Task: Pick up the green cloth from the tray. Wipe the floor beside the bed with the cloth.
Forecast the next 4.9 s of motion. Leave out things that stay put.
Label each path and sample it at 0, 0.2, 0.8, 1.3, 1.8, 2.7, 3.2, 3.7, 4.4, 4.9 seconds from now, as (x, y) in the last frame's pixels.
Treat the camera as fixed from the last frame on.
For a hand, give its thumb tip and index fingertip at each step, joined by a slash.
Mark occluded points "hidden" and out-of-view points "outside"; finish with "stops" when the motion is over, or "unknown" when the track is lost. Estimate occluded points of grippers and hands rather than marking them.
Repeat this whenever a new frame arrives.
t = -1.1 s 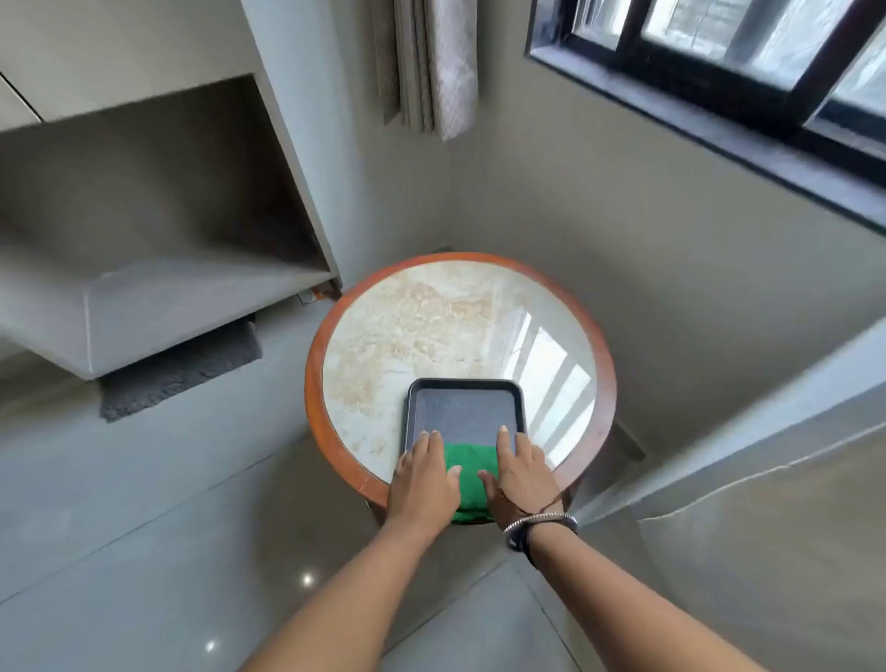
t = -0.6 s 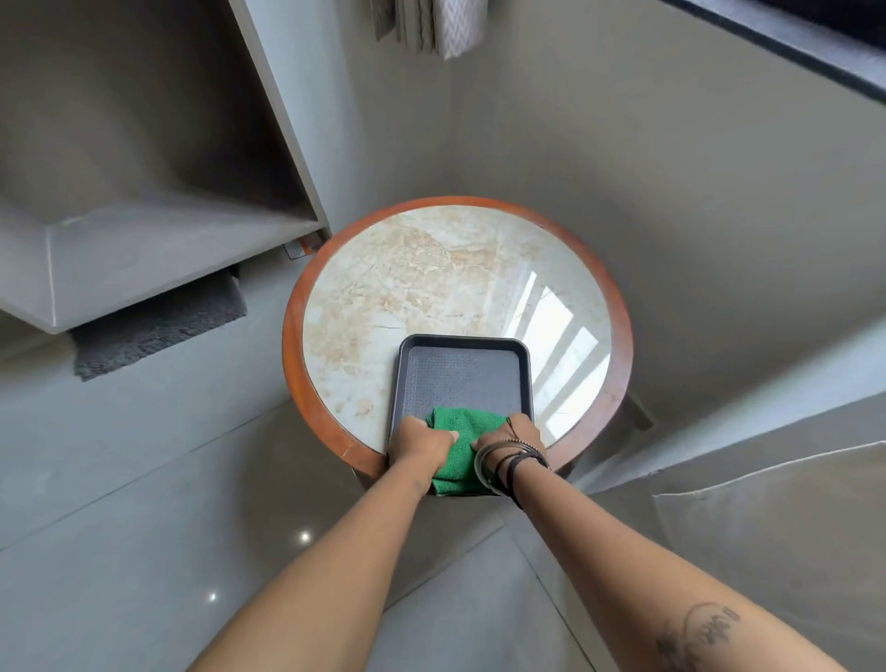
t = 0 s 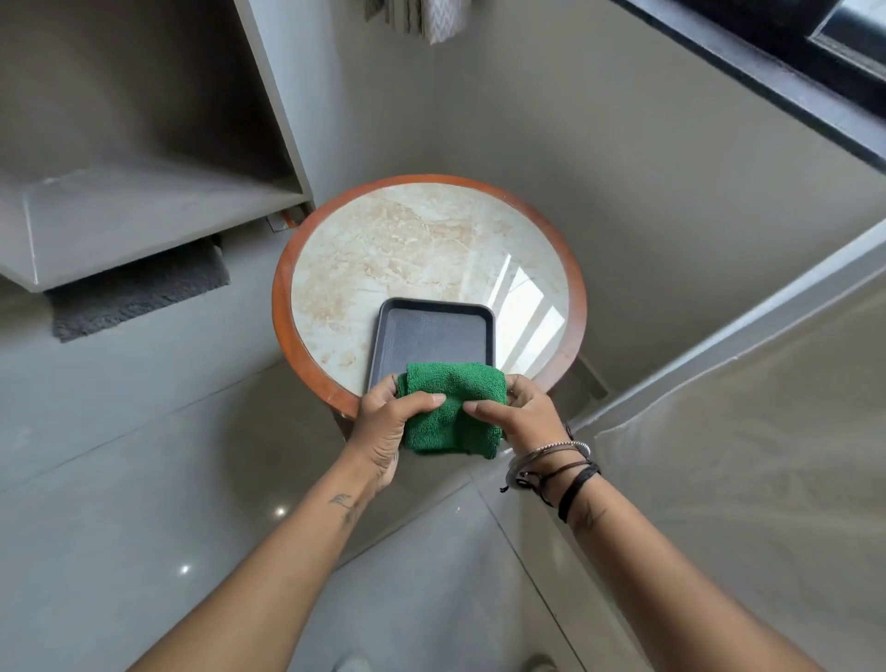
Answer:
folded green cloth: (453, 407) (472, 498) (517, 590) (567, 541) (575, 568) (588, 600) (625, 641) (587, 581) (612, 631) (572, 550)
left hand: (444, 408)/(434, 390) (466, 496)/(465, 477) (521, 585)/(518, 586) (575, 542)/(579, 538) (591, 571)/(589, 555) (582, 583)/(595, 575) (611, 612)/(631, 621) (570, 564)/(586, 559) (606, 601)/(626, 610) (564, 538)/(573, 529)
right hand: (466, 416)/(485, 395) (486, 497)/(499, 473) (591, 590)/(582, 546) (621, 581)/(616, 538) (616, 583)/(605, 534) (607, 584)/(608, 533) (610, 586)/(614, 539) (607, 586)/(616, 539) (627, 574)/(611, 538) (637, 572)/(612, 536)

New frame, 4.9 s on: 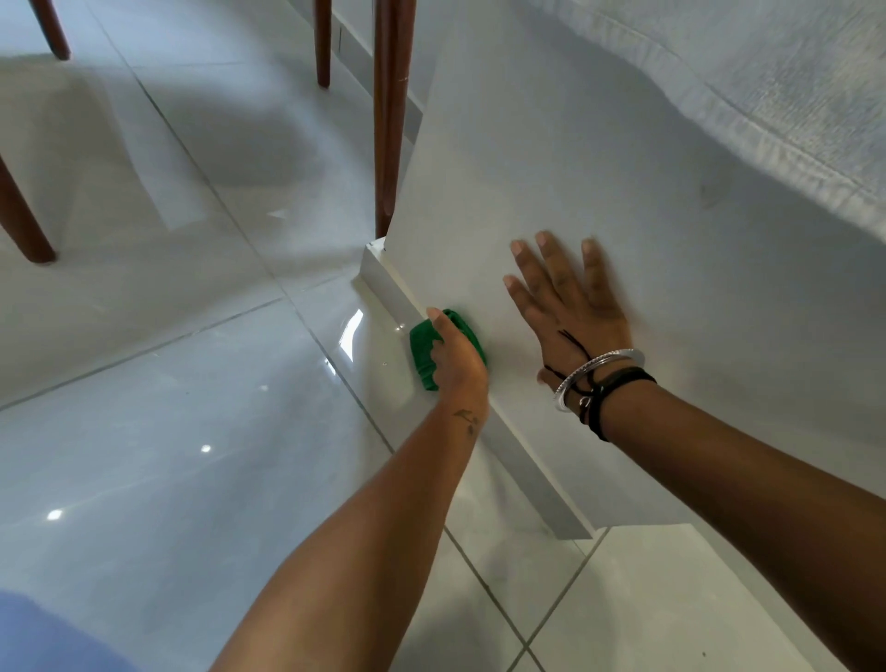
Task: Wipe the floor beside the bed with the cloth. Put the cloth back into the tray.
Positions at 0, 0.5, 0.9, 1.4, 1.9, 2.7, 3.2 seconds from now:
folded green cloth: (444, 348) (498, 441) (493, 444) (440, 353) (498, 440) hidden hidden
left hand: (429, 308)/(447, 333) (489, 408)/(509, 422) (476, 393)/(516, 413) (446, 334)/(449, 351) (519, 454)/(506, 444) unknown
right hand: (552, 334)/(512, 267) (544, 336)/(505, 269) (546, 331)/(505, 264) (545, 321)/(502, 262) (504, 348)/(502, 262) unknown

